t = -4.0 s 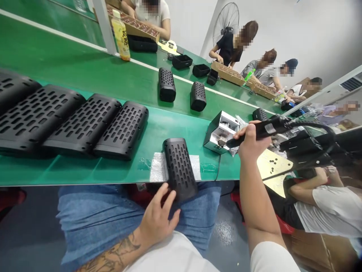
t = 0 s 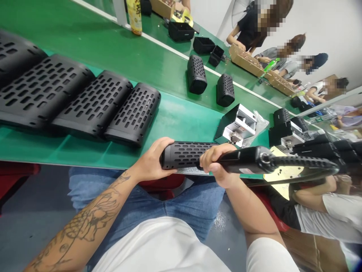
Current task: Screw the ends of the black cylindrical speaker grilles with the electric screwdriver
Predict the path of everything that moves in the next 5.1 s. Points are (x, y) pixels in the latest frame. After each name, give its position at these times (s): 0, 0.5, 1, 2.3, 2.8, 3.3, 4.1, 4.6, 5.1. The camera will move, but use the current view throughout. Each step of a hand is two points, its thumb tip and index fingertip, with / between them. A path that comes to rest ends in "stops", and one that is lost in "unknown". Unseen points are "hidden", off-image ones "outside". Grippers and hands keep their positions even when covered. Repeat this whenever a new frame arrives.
black electric screwdriver: (240, 159) (271, 130) (274, 174) (228, 168) (284, 127) (276, 128) (310, 158) (302, 180) (276, 176)
black speaker with slotted grille: (191, 156) (194, 154) (193, 157) (187, 157) (192, 68) (183, 55) (191, 72) stops
black speaker with slotted grille: (196, 74) (196, 74) (196, 74) (196, 74) (196, 74) (196, 74) (222, 91) (201, 161) (197, 164)
left hand: (175, 168)/(175, 142) (176, 169)/(176, 143) (178, 171)/(177, 142) (179, 170)/(178, 144) (190, 88)/(170, 75) (193, 73)/(174, 61) (193, 110)/(180, 94) (165, 173)/(174, 152) (166, 173)/(176, 152)
right hand: (210, 167)/(215, 164) (262, 118)/(262, 124) (257, 169)/(252, 159) (206, 179)/(208, 162) (269, 115)/(270, 123) (259, 122)/(260, 128) (293, 148)/(293, 147) (283, 174)/(282, 169) (249, 168)/(252, 169)

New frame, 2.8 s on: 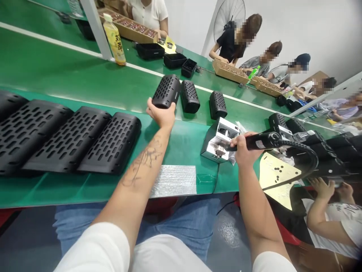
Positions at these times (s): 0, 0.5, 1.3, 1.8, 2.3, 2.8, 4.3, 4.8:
black electric screwdriver: (257, 142) (251, 143) (281, 177) (266, 209) (242, 205) (231, 203) (213, 215) (202, 203)
black speaker with slotted grille: (167, 92) (160, 81) (165, 97) stops
black speaker with slotted grille: (189, 96) (189, 96) (176, 120) (168, 182) (168, 183) (169, 183) (175, 179) (175, 180)
left hand: (171, 108)/(150, 99) (174, 93)/(154, 85) (174, 130)/(160, 116) (148, 199)/(154, 177) (149, 199)/(155, 178) (151, 199)/(156, 178) (161, 198)/(159, 168) (162, 198)/(160, 169)
right hand: (240, 132)/(245, 137) (234, 138)/(238, 142) (263, 167)/(265, 165) (247, 203)/(248, 196) (215, 198)/(221, 196) (201, 202)/(213, 201) (191, 230)/(197, 198) (172, 212)/(189, 200)

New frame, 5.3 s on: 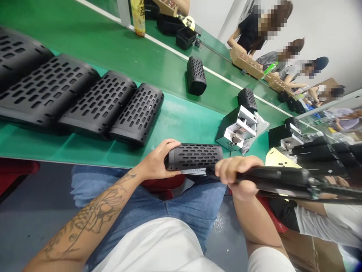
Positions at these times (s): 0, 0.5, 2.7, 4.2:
black electric screwdriver: (263, 178) (274, 130) (263, 160) (273, 161)
left hand: (179, 170)/(181, 143) (177, 168)/(179, 142) (184, 177)/(171, 151) (192, 166)/(200, 140)
right hand: (251, 186)/(242, 173) (269, 119)/(266, 125) (268, 189)/(259, 163) (249, 159)/(250, 158)

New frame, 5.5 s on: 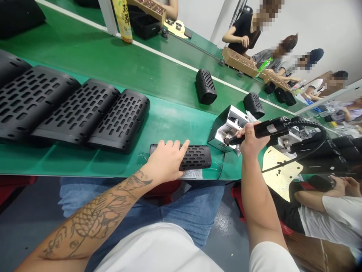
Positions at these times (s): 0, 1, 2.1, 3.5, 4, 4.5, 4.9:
black electric screwdriver: (260, 131) (227, 161) (268, 126) (182, 182) (241, 180) (265, 179) (203, 152)
black speaker with slotted grille: (181, 156) (175, 160) (184, 157) (156, 167) (156, 172) (148, 89) (188, 60)
left hand: (182, 170)/(187, 142) (182, 170)/(185, 145) (184, 171)/(187, 146) (169, 178)/(167, 148) (168, 179)/(167, 146) (156, 129)/(126, 103) (185, 78)/(164, 68)
right hand: (249, 122)/(250, 126) (194, 171)/(202, 160) (254, 117)/(253, 123) (134, 208)/(156, 186) unknown

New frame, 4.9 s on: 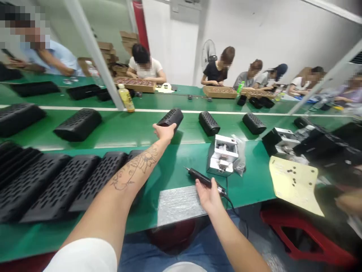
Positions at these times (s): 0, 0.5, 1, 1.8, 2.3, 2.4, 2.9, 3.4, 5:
black electric screwdriver: (206, 181) (207, 177) (207, 177) (207, 177) (207, 177) (207, 177) (207, 177) (207, 177) (240, 190)
black speaker with slotted grille: (170, 121) (195, 126) stops
clear plastic bag of screws: (240, 156) (240, 156) (246, 153) (277, 146) (268, 140) (269, 140) (262, 150) (249, 154) (240, 146)
left hand: (175, 125)/(159, 123) (201, 130)/(190, 123) unknown
right hand: (209, 175)/(204, 179) (250, 171)/(250, 173) (243, 172)/(243, 173) (268, 162)/(271, 153) (278, 150)/(278, 141) (280, 149)/(280, 140) (264, 162)/(263, 158) (242, 162)/(238, 159) (232, 189)/(223, 172)

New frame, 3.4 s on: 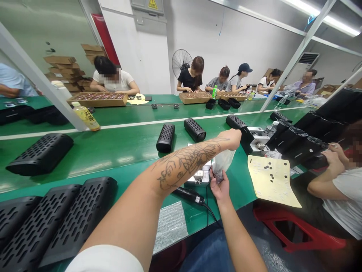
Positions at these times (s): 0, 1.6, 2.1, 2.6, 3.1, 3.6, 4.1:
black electric screwdriver: (188, 195) (215, 205) (218, 201) (220, 197) (216, 160) (218, 174) (207, 225)
black speaker with slotted grille: (41, 153) (41, 153) (56, 151) (99, 184) (159, 230) stops
clear plastic bag of screws: (223, 161) (211, 155) stops
right hand: (221, 169)/(216, 166) (203, 209)/(196, 187) unknown

